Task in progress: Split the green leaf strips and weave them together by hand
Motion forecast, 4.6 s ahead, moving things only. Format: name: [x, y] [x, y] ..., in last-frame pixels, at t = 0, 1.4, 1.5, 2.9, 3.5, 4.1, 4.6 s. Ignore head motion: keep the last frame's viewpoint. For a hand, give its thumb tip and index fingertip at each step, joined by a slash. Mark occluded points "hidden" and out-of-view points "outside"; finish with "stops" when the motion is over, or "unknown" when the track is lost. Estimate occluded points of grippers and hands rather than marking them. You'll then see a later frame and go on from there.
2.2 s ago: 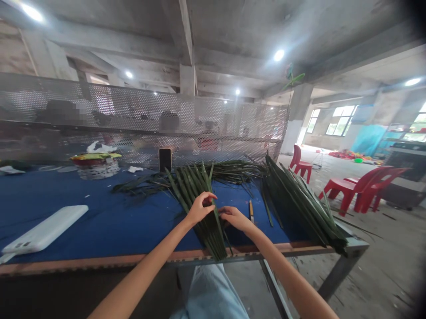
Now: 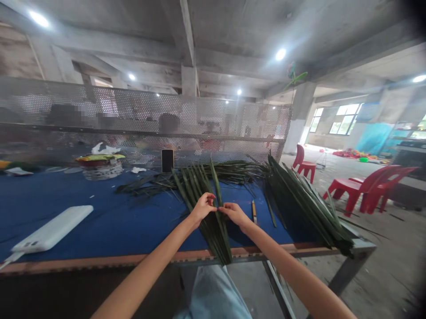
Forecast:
narrow green leaf strip: [220, 202] [233, 197] [236, 190] [221, 166] hidden hidden hidden
bundle of green leaves: [205, 213] [205, 213] [205, 213] [192, 206] [198, 208] [247, 202] [281, 199]
left hand: [216, 209]/[214, 198] [213, 208]/[213, 204] [214, 208]/[214, 205] [214, 218]/[217, 213] [199, 217]/[198, 208] [194, 215]/[195, 209] [200, 217]/[201, 210]
right hand: [218, 206]/[224, 210] [227, 208]/[227, 209] [232, 200]/[230, 201] [212, 169]/[214, 174] [200, 235]/[200, 203] unknown

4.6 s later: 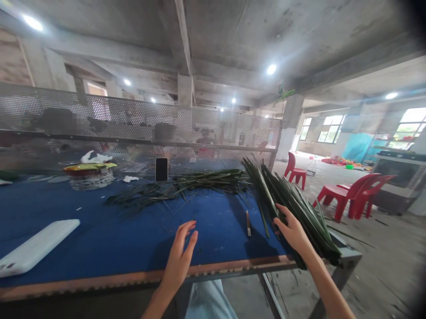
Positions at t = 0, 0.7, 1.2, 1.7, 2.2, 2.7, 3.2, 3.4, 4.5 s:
bundle of green leaves: [274, 211] [274, 208] [269, 220] [272, 217] [276, 217] [275, 216] [273, 217] [273, 217] hidden
yellow utility knife: [248, 223] [248, 223] [248, 223] [248, 223] [248, 223] [248, 223] [247, 219] [243, 219] [231, 219]
left hand: [195, 232]/[197, 223] [201, 235]/[200, 224] [222, 250]/[222, 239] unknown
right hand: [275, 217]/[275, 204] [266, 217]/[268, 216] [293, 217]/[292, 206] [261, 210]/[260, 206] [269, 219]/[266, 209] [268, 218]/[272, 210] [246, 222]/[248, 219] [247, 219]/[247, 221] [239, 224]/[234, 220]

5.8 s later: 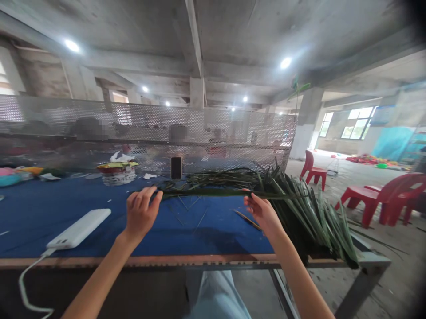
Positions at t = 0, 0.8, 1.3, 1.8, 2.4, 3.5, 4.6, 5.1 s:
long green leaf strip: [203, 192] [225, 193] [225, 195] [225, 193] [211, 190] [196, 236] [190, 248] [185, 246]
left hand: [161, 202]/[164, 197] [215, 181]/[218, 182] [214, 183]/[217, 184] [207, 190]/[207, 190] [175, 182]/[176, 181] [225, 201]/[224, 206] [222, 201]/[221, 206] [219, 199]/[216, 202]
right hand: [251, 194]/[247, 191] [231, 203]/[226, 202] [241, 203]/[236, 208] [254, 200]/[250, 206] [263, 205]/[260, 204] [226, 185]/[222, 190] [222, 193]/[219, 195] [233, 197]/[235, 199]

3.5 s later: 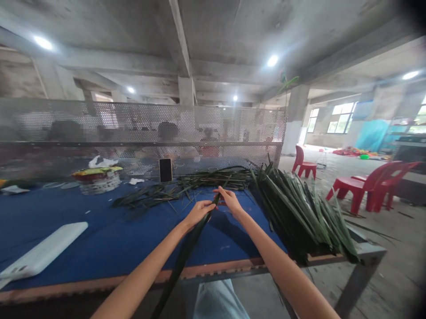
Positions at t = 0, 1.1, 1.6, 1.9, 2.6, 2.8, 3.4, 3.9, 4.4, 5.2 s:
yellow utility knife: hidden hidden hidden [245, 221] [222, 207] [224, 208] [230, 202] [225, 204] [222, 210] [221, 211]
long green leaf strip: [188, 245] [181, 260] [175, 258] [178, 253] [178, 256] [178, 255] [176, 258] [175, 262] stops
left hand: [217, 203]/[218, 209] [215, 204]/[215, 209] [212, 202]/[209, 205] [209, 201]/[208, 203] [210, 202]/[209, 205] [211, 202]/[210, 205] [215, 206]/[215, 210] [215, 204]/[213, 207] [213, 202]/[212, 204] [209, 200]/[212, 203]
right hand: [219, 186]/[215, 192] [215, 195]/[212, 197] [227, 199]/[229, 200] [237, 219]/[246, 219] [219, 197]/[219, 202] [219, 196]/[221, 203] [219, 196]/[219, 199] [217, 198]/[215, 201] [216, 200]/[214, 205] [216, 200]/[214, 206]

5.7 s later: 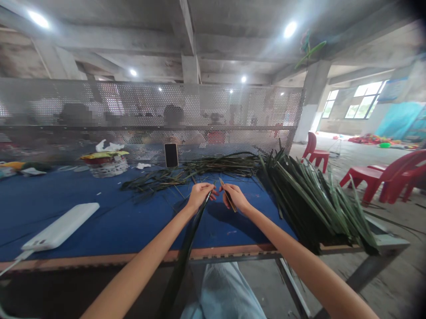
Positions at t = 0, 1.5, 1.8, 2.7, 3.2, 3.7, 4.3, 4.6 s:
right hand: [223, 185]/[220, 191] [221, 189]/[218, 195] [222, 189]/[219, 196] [221, 190]/[219, 197] [223, 188]/[220, 194] [221, 193]/[221, 201] stops

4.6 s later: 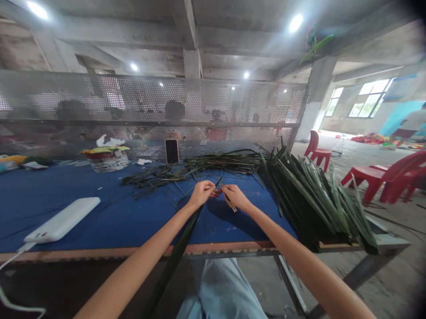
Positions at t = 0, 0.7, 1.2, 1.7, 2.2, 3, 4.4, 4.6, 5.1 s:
yellow utility knife: [228, 199] [227, 202] [238, 185] [235, 185] [235, 184] [238, 183] stops
long green leaf strip: [181, 245] [181, 244] [184, 240] [199, 238] [192, 240] stops
right hand: [222, 188]/[221, 195] [220, 190]/[221, 197] [225, 179]/[228, 184] [222, 182]/[222, 186] [221, 182]/[222, 185] [226, 180]/[226, 182] [223, 180]/[225, 186] [223, 181]/[224, 185] [226, 179]/[225, 181]

